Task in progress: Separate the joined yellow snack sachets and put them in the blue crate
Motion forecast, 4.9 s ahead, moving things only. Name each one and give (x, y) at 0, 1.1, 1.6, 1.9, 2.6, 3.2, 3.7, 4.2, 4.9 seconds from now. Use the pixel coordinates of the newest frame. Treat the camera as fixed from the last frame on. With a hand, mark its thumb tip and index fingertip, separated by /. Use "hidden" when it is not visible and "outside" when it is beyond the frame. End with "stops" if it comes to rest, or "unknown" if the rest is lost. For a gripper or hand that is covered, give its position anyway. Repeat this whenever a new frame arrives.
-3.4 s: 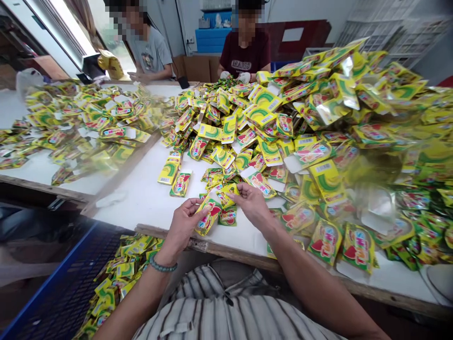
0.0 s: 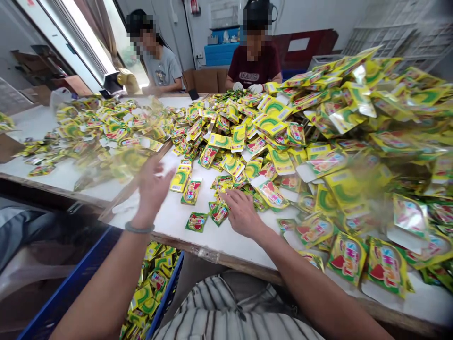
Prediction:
yellow watermelon snack box: (191, 192) (191, 192) (191, 192) (194, 185) (205, 197) (219, 218) (217, 226) hidden hidden
small yellow and green sachets: hidden (227, 216) (227, 209) (230, 208) (244, 191) (233, 197) hidden hidden hidden
left hand: (185, 174)/(178, 170) (224, 208)/(223, 209) (230, 219)/(222, 200) (206, 192)/(193, 184) (215, 204)/(210, 198) (228, 211)/(225, 203) (229, 214)/(227, 211) (214, 170)/(204, 159) (225, 190)/(222, 191)
right hand: (233, 210)/(222, 195) (227, 211)/(227, 208) (225, 212)/(224, 208) (229, 209)/(227, 206) (239, 191)/(239, 187) (235, 199)/(233, 196) (225, 212)/(225, 204) (238, 193)/(240, 192) (229, 199)/(234, 196)

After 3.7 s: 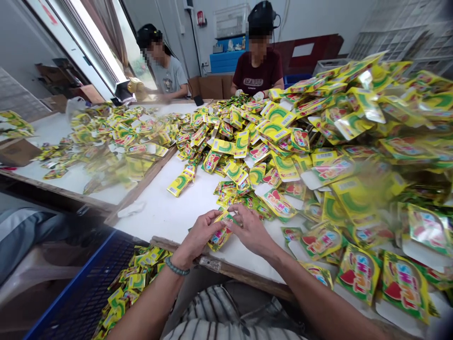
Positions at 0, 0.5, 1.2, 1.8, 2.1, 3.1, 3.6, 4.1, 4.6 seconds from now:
yellow watermelon snack box: (179, 183) (179, 183) (179, 183) (179, 183) (179, 183) (193, 195) (224, 228) (229, 234) (230, 227)
small yellow and green sachets: hidden hidden (230, 202) (235, 204) (231, 215) (239, 204) (243, 204) (243, 207) (238, 206)
left hand: (232, 222)/(230, 218) (217, 176)/(208, 166) (227, 197)/(225, 197) (213, 202)/(212, 204) (227, 209)/(225, 213) (198, 201)/(196, 194) (231, 225)/(232, 213) (238, 232)/(237, 223) (238, 225)/(236, 214)
right hand: (227, 220)/(227, 211) (241, 201)/(243, 199) (232, 206)/(237, 203) (237, 209)/(242, 210) (231, 211)/(235, 210) (236, 206)/(237, 204) (240, 207)/(239, 203) (241, 209)/(240, 207) (239, 207)/(236, 204)

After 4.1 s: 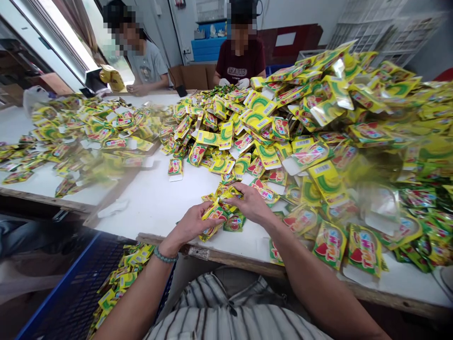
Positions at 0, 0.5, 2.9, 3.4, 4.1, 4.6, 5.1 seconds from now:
left hand: (224, 220)/(223, 212) (223, 214)/(222, 203) (136, 141)/(113, 138) unknown

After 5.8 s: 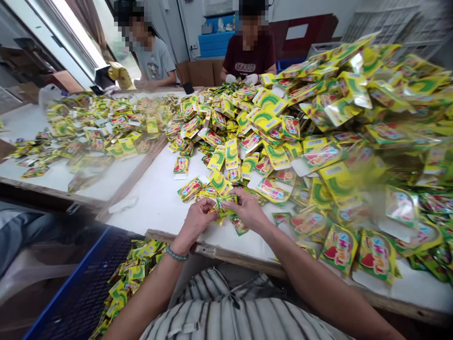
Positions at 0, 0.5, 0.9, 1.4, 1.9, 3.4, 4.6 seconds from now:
yellow watermelon snack box: (190, 189) (190, 189) (190, 189) (193, 185) (206, 202) (215, 216) hidden
small yellow and green sachets: (223, 205) (219, 207) (221, 211) (225, 207) (233, 187) (225, 197) hidden
left hand: (222, 214)/(216, 207) (218, 203)/(211, 196) (220, 203)/(217, 199) (203, 186)/(194, 180) (210, 201)/(208, 194) (224, 211)/(221, 201) unknown
right hand: (225, 199)/(225, 198) (227, 202)/(225, 199) (223, 210)/(220, 207) (223, 206)/(224, 201) (235, 188)/(234, 183) (229, 201)/(226, 188) (241, 203)/(236, 196)

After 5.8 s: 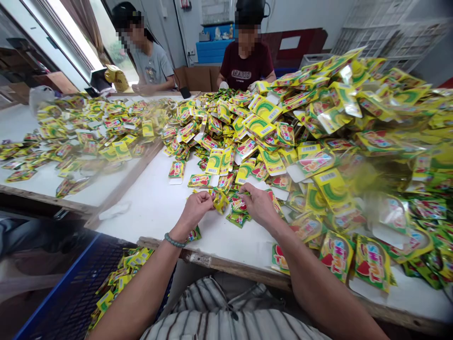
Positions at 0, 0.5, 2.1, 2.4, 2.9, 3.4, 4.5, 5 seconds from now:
yellow watermelon snack box: (200, 180) (200, 180) (203, 179) (203, 187) (213, 204) (215, 213) (213, 222) hidden
small yellow and green sachets: (237, 201) (227, 208) (233, 194) (235, 191) (239, 190) (235, 195) hidden hidden
right hand: (241, 195)/(239, 196) (232, 198)/(230, 200) (234, 193)/(242, 201) (237, 191)/(245, 198) (238, 189)/(239, 191) (236, 196)/(235, 197) (225, 203)/(224, 194) (236, 191)/(228, 185)

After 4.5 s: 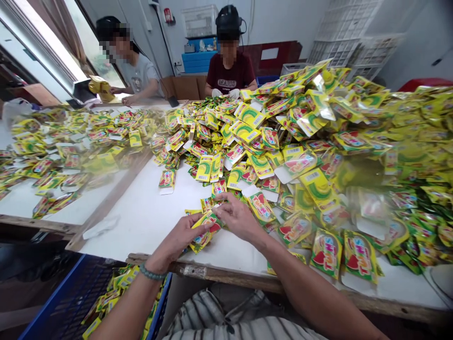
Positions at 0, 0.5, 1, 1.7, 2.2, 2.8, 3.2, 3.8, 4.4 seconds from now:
yellow watermelon snack box: hidden hidden (184, 202) (191, 222) (240, 238) (204, 246) (197, 241) (193, 238) (205, 244)
small green sachet: hidden hidden hidden (218, 195) (221, 194) (217, 223) (205, 217) hidden hidden
small yellow sachet: hidden (206, 205) (206, 205) (206, 205) (206, 205) (206, 205) (206, 205) (217, 203) (212, 220)
left hand: (211, 223)/(213, 221) (188, 179)/(187, 186) (185, 204)/(193, 209) (193, 210)/(200, 211) unknown
right hand: (217, 210)/(215, 201) (228, 197)/(219, 191) (216, 208)/(208, 194) (222, 194)/(222, 190) (228, 192)/(226, 188) (222, 216)/(214, 218) (207, 213)/(205, 216) (214, 202)/(217, 204) (213, 221)/(221, 225)

